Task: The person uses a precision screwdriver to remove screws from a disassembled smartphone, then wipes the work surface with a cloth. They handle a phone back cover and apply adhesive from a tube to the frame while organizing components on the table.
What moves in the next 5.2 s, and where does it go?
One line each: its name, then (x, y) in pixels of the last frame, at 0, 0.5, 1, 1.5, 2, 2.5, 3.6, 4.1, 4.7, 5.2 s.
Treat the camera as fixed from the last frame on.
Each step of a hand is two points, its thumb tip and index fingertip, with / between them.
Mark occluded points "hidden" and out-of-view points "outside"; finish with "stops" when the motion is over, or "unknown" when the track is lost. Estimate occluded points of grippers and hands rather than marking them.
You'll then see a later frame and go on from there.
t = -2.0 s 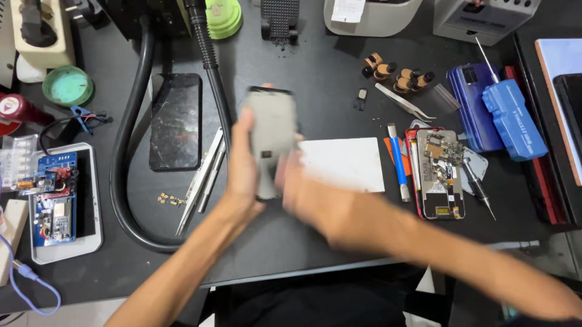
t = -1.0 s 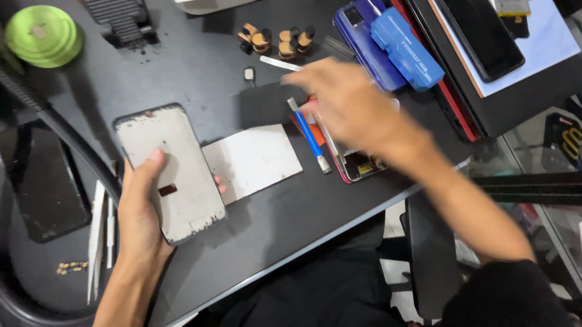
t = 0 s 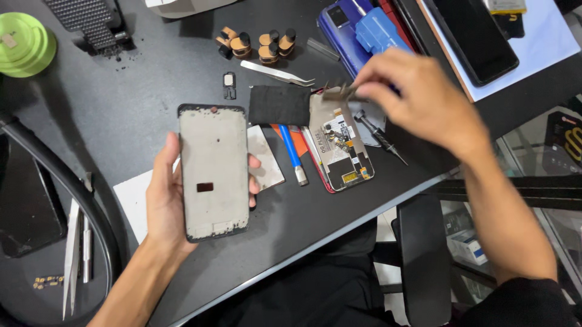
grey phone frame with orange flex cable: (215, 173) (212, 171) (155, 189) (180, 198) (181, 200) (175, 198) (222, 170) (212, 172) (196, 184) (196, 184)
black wiping pad: (278, 104) (272, 110) (256, 97) (190, 118) (173, 123) stops
phone circuit board: (339, 93) (281, 103) (253, 86) (183, 112) (165, 115) stops
white and purple adhesive tube: outside outside outside outside outside outside outside outside (241, 59) (265, 162)
left hand: (168, 136)/(240, 136) (168, 132)/(241, 135) (115, 156)/(188, 145) (157, 161)/(218, 151) (160, 165)/(219, 152) (145, 169)/(211, 151) (256, 185)/(246, 144) (271, 180)/(251, 141) (246, 159)/(202, 123) (225, 185)/(229, 170)
right hand: (362, 90)/(363, 80) (300, 102)/(301, 93) (281, 89)/(282, 74) (206, 100)/(202, 91) (202, 115)/(188, 84) (302, 148)/(303, 129) (314, 56)/(325, 50) (203, 21)/outside (263, 57)/(280, 51) (274, 161)/(260, 162)

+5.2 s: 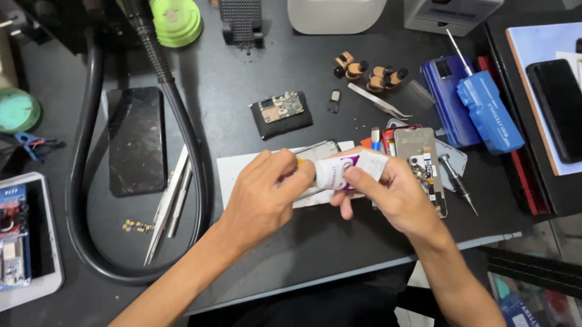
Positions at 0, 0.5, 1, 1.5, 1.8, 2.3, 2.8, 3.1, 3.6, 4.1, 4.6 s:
white and purple adhesive tube: (347, 172) (342, 170) (350, 172) (463, 114) (450, 107) (435, 126) (395, 147) (334, 163) (284, 159) (268, 155) (266, 154)
blue electric screwdriver tool: (489, 112) (489, 112) (489, 112) (489, 112) (489, 112) (489, 112) (489, 112) (489, 112) (470, 92) (487, 103) (348, 230)
left hand: (294, 182)/(307, 170) (302, 166)/(291, 172) (306, 158)/(297, 181) (284, 142)/(278, 128) (306, 158)/(294, 136) (283, 214)/(268, 156) (332, 182)/(324, 143) (328, 177)/(329, 147) (293, 167)/(300, 145) (274, 141)/(292, 126) (283, 161)/(273, 136)
right hand: (349, 173)/(330, 171) (354, 178)/(334, 148) (368, 177)/(337, 160) (448, 118)/(468, 85) (443, 119)/(445, 96) (442, 126)/(414, 113) (402, 149)/(380, 131) (347, 172)/(347, 156) (441, 102)/(487, 76) (465, 110)/(505, 98) (350, 223)/(331, 205)

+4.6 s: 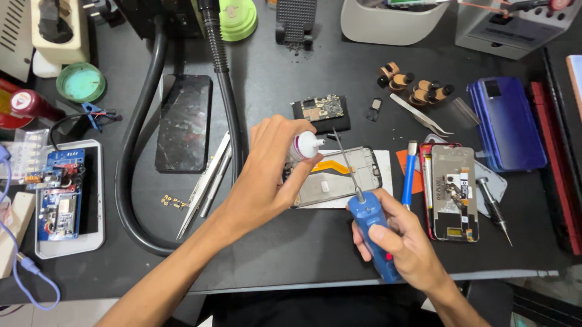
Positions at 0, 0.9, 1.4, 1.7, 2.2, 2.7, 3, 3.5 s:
white and purple adhesive tube: (301, 150) (305, 153) (305, 177) (306, 174) (305, 157) (303, 167) (301, 160) (309, 177)
blue electric screwdriver tool: (375, 234) (372, 246) (400, 224) (391, 230) (386, 240) (385, 239) (386, 238) (377, 235)
left hand: (316, 159)/(310, 133) (317, 162)/(318, 134) (309, 161)/(330, 158) (314, 165)/(333, 158) (314, 160)/(325, 148) (309, 154)/(328, 149) (310, 158)/(322, 141) (309, 161)/(312, 142)
right hand: (372, 230)/(354, 211) (370, 246)/(350, 224) (385, 231)/(389, 201) (378, 240)/(376, 213) (381, 243)/(367, 223) (378, 239)/(364, 220) (378, 237)/(365, 219) (357, 245)/(361, 216)

